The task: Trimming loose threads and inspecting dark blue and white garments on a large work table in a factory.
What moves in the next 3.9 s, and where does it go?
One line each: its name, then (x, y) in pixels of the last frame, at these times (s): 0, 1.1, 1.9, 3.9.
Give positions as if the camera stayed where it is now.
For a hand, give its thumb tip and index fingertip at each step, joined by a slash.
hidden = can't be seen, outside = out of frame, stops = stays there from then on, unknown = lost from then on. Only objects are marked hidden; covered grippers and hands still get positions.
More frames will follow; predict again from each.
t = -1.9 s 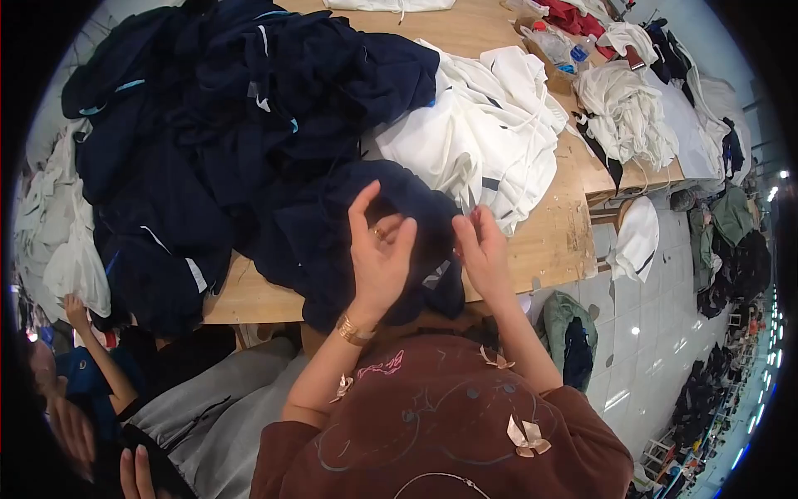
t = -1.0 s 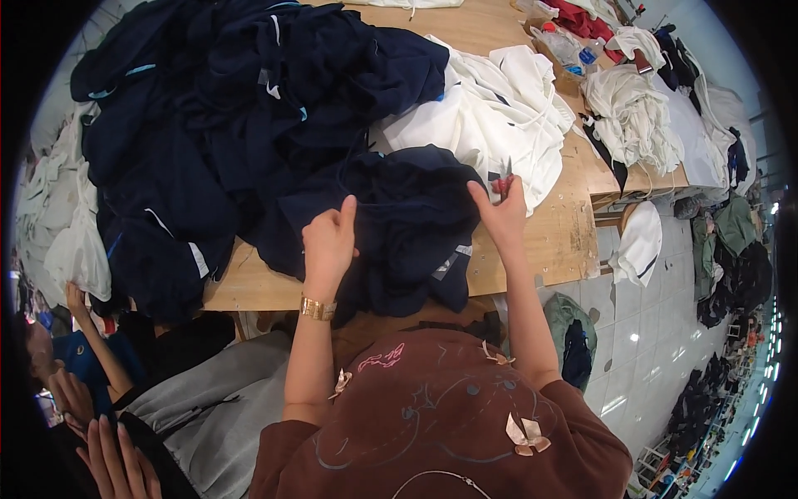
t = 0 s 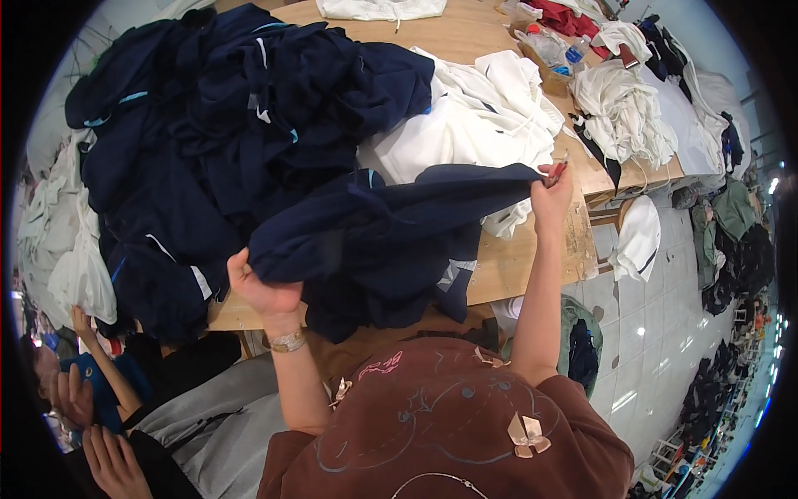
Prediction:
navy blue shorts: (393, 237) (380, 254) (375, 258) (412, 249)
red thread snips: (556, 171) (490, 172) (494, 174) (469, 173)
left hand: (244, 249)/(265, 227) (281, 245)/(272, 237) (255, 227)/(281, 219) (402, 214)/(375, 200)
right hand: (533, 181)/(540, 171) (476, 201)/(480, 185) (474, 195)/(486, 186) (438, 193)/(453, 194)

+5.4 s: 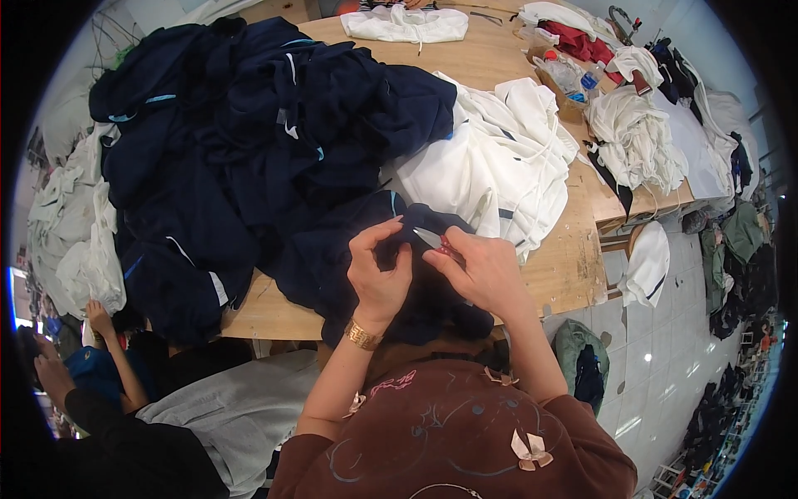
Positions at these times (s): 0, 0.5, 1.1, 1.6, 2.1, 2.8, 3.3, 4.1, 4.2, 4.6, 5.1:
navy blue shorts: (426, 284) (427, 289) (427, 290) (430, 279) (431, 280) (435, 273) (406, 278) (408, 259) (404, 260) (410, 266) (411, 263)
red thread snips: (436, 242) (436, 246) (435, 248) (449, 234) (443, 232) (473, 211) (505, 217) (554, 224) (538, 242) (527, 247) (524, 240)
left hand: (407, 241)/(389, 227) (405, 244)/(392, 235) (405, 244)/(394, 234) (405, 245)/(386, 231) (407, 247)/(393, 237) (407, 246)/(394, 234) (326, 232)/(322, 238) (300, 271)/(307, 251) (290, 265)/(303, 243) (300, 262)/(319, 241) (302, 256)/(311, 237)
right hand: (431, 256)/(457, 253) (431, 259)/(459, 257) (430, 261)/(457, 258) (441, 247)/(470, 249) (439, 244)/(467, 244) (457, 224)/(481, 228) (477, 225)/(489, 221) (540, 216)/(534, 212) (546, 219)/(540, 213) (536, 220)/(530, 219) (530, 215)/(523, 215)

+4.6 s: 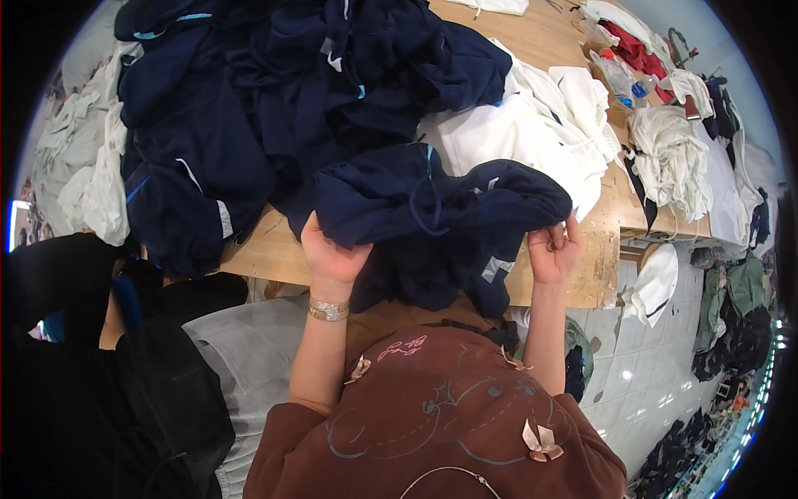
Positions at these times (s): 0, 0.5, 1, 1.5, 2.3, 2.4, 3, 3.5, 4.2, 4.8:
navy blue shorts: (439, 227) (440, 223) (418, 233) (479, 179) (519, 195) (538, 192) (530, 205) (542, 209) (547, 210) (551, 198)
red thread snips: (557, 235) (555, 227) (623, 223) (713, 226) (516, 220) (516, 230) (593, 243) (591, 246) (603, 237) (534, 225)
left hand: (320, 202)/(346, 183) (325, 196)/(338, 177) (322, 229)/(315, 217) (291, 212)/(249, 77) (456, 235)/(438, 230) (457, 211)/(468, 208) (465, 231)/(463, 217) (499, 302)/(501, 297) (501, 271)/(513, 213) (480, 170)/(491, 195)
right hand: (572, 210)/(567, 207) (566, 203)/(560, 201) (597, 215)/(604, 222) (690, 204)/(698, 206) (484, 236)/(491, 221) (480, 236)/(489, 223) (582, 230)/(578, 229) (576, 232)/(572, 230) (585, 227)/(584, 219) (513, 224)/(523, 207)

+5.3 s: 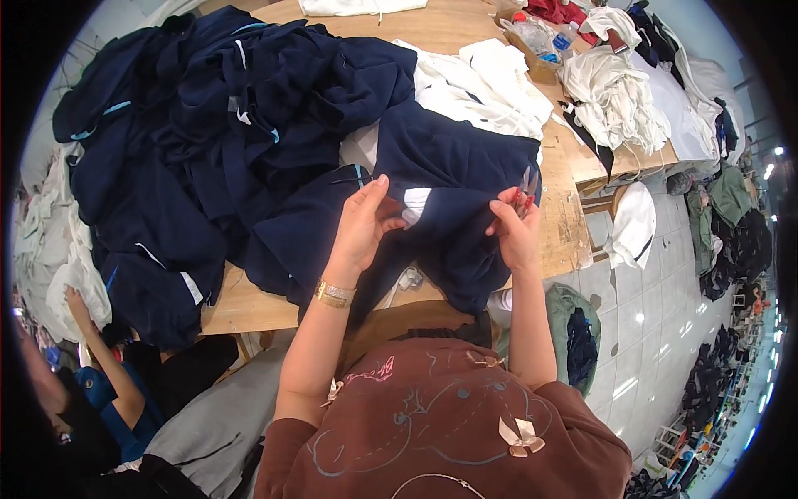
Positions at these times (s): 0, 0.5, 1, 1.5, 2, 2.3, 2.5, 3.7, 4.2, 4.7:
navy blue shorts: (455, 193) (467, 198) (555, 206) (481, 196) (464, 192) (464, 192) (443, 181) (454, 197) stops
red thread snips: (525, 191) (553, 210) (556, 189) (728, 232) hidden hidden hidden (510, 233) (552, 237) (472, 248)
left hand: (382, 178)/(393, 192) (413, 208)/(411, 210) (533, 241)/(536, 209) (404, 228)/(405, 213) (425, 147)/(416, 147) (418, 192)/(406, 185) (399, 209)/(385, 195) (398, 232)/(388, 223) (370, 248)/(369, 245) (447, 242)/(442, 261)
right hand: (493, 201)/(498, 204) (528, 214)/(533, 216) (553, 192)/(550, 188) (707, 237)/(712, 231) (698, 221)/(702, 218) (662, 184)/(661, 178) (655, 173)/(656, 164) (511, 233)/(513, 228) (544, 229)/(536, 226) (460, 250)/(470, 241)

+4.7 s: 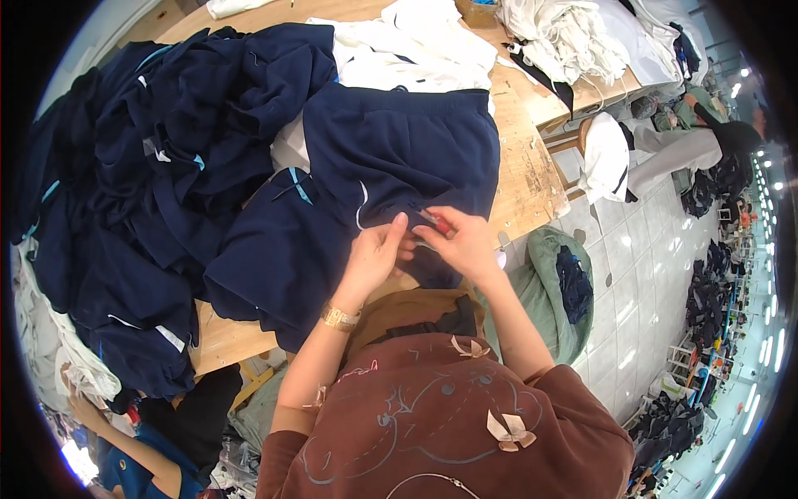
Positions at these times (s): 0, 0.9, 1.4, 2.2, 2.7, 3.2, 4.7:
red thread snips: (435, 221) (508, 189) (498, 186) (499, 188) (500, 187) (498, 187) (502, 193)
left hand: (406, 221)/(406, 242) (256, 215)/(258, 200) (357, 164)/(329, 131) (345, 157)/(340, 159) (357, 177)/(347, 170) (376, 203)/(363, 187) (341, 189)/(338, 183)
right hand: (423, 226)/(431, 214) (505, 189)/(509, 189) (497, 186)/(500, 188) stops

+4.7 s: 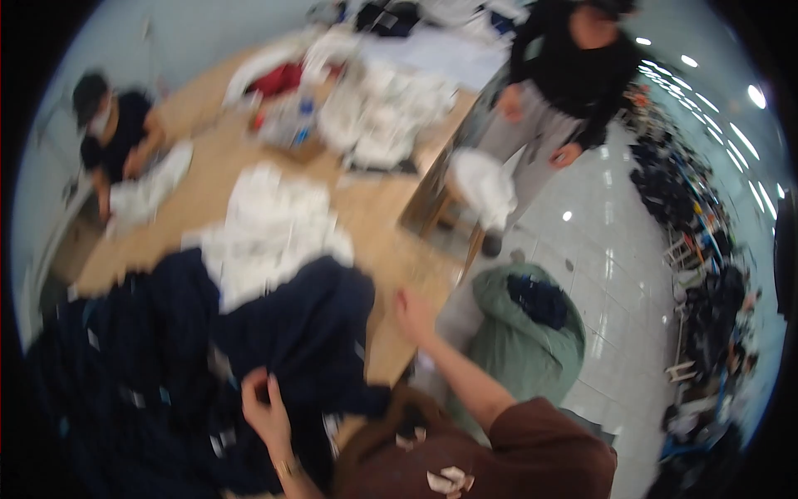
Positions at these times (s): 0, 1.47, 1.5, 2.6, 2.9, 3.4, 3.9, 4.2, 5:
navy blue shorts: (305, 343) (298, 345) (298, 345) (322, 330) (311, 323) (301, 357) (286, 379) (288, 381) (309, 358)
red thread snips: (400, 299) (410, 291) (409, 291) (489, 302) (469, 291) (409, 258) (289, 343) (289, 341) (383, 286)
left hand: (268, 380)/(264, 376) (419, 403)/(415, 392) (411, 391)/(406, 381) (292, 306)/(285, 296) (241, 311)/(235, 305) (269, 331)/(256, 325) (263, 358)/(248, 353) (267, 360)/(250, 355) (283, 405)/(261, 385)
right hand: (396, 302)/(400, 298) (401, 290)/(406, 288) (401, 290)/(405, 288) (489, 298)/(488, 299) (505, 380)/(501, 387) (419, 263)/(411, 276) (284, 368)/(302, 348) (285, 364)/(300, 344) (379, 289)/(392, 275)

